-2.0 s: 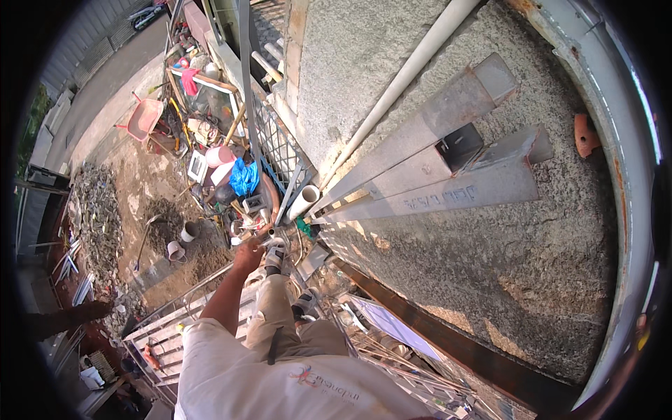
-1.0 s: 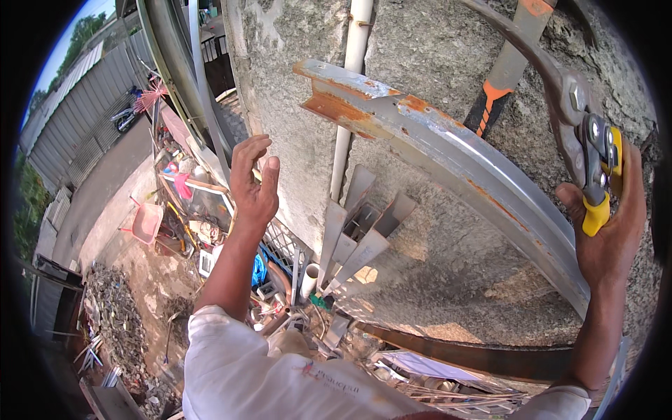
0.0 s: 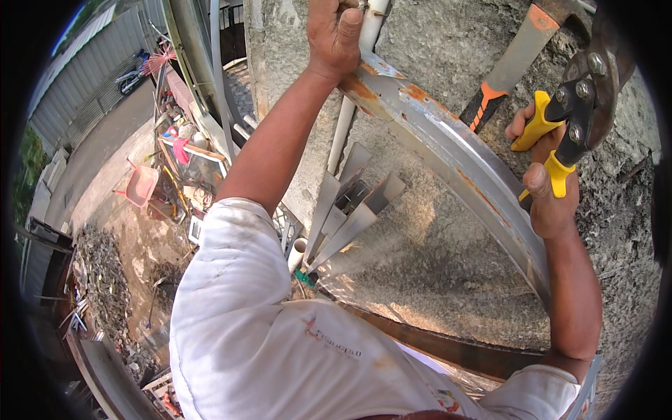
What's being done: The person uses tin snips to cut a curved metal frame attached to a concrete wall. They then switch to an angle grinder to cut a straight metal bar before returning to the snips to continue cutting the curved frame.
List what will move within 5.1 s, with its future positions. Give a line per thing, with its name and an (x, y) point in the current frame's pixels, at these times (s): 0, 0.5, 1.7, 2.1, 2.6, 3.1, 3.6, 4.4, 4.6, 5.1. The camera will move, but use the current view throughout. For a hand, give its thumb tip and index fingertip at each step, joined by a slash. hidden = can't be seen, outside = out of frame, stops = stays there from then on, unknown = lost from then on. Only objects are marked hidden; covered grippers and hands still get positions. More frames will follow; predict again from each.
yellow-handled tin snips: (575, 105) (566, 99) (552, 103) (551, 106) (548, 109) (530, 104) stops
left hand: (357, 7)/(356, 8) (376, 47)/(342, 57) (377, 44)/(332, 58) (369, 56)/(334, 59) (368, 39)/(346, 50) (369, 65)/(332, 78) (368, 42)/(341, 52) (367, 47)/(338, 59) (370, 59)/(340, 71) (368, 49)/(339, 64)
right hand: (531, 176)/(522, 110) (525, 153)/(519, 108) (512, 155)/(513, 111) (518, 158)/(512, 113) (513, 162)/(510, 119) (496, 161)/(505, 113) (496, 165)/(506, 108) (496, 168)/(510, 110) (494, 166)/(513, 115) (491, 170)/(512, 106)

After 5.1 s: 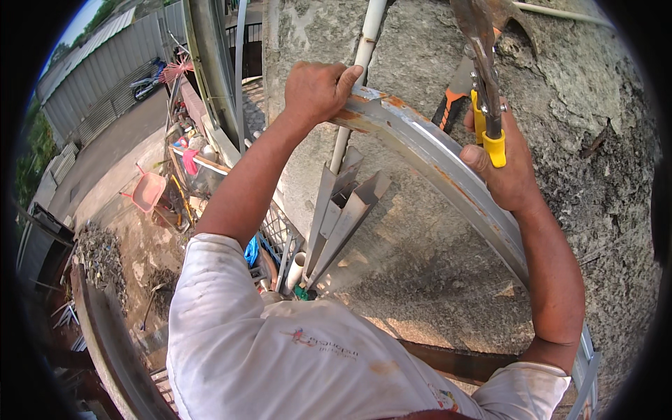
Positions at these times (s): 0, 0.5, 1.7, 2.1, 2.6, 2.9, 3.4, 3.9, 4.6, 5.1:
yellow-handled tin snips: (488, 100) (487, 97) (489, 107) (482, 103) (486, 105) (482, 103) (473, 104) (483, 108) stops
left hand: (361, 70)/(339, 83) (368, 60)/(356, 66) (368, 72)/(346, 77) (361, 68)/(344, 65) (369, 65)/(352, 70) (361, 71)/(343, 73) (364, 56)/(350, 62) (355, 53)/(348, 56) (357, 61)/(344, 52) (359, 82)/(338, 84)
right hand: (451, 156)/(474, 108) (449, 156)/(473, 107) (450, 159)/(472, 108) (447, 158)/(469, 105) (447, 162)/(471, 108) (447, 160)/(468, 109) (440, 164)/(465, 107) (446, 165)/(469, 108) stops

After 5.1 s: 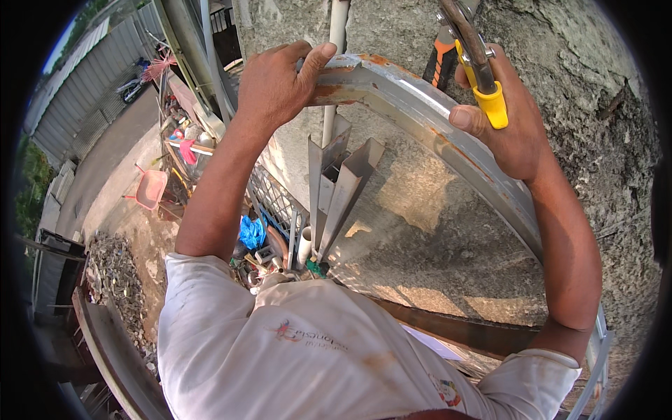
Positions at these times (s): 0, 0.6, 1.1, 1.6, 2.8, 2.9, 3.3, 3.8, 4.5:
yellow-handled tin snips: (476, 58) (478, 61) (479, 61) (473, 59) (477, 55) (479, 54) (495, 49) (491, 53) (488, 54)
left hand: (332, 44)/(312, 51) (336, 19)/(325, 25) (325, 13)/(322, 18) (318, 37)/(302, 46) (332, 28)/(317, 42) (335, 38)/(313, 54) (347, 17)/(337, 29) (341, 24)/(327, 40) (334, 26)/(321, 40)
right hand: (440, 122)/(463, 68) (440, 126)/(462, 62) (439, 130)/(462, 64) (445, 124)/(461, 63) (442, 126)/(466, 58) (443, 125)/(468, 59) (454, 133)/(470, 63) (454, 127)/(471, 63) (452, 126)/(469, 60)

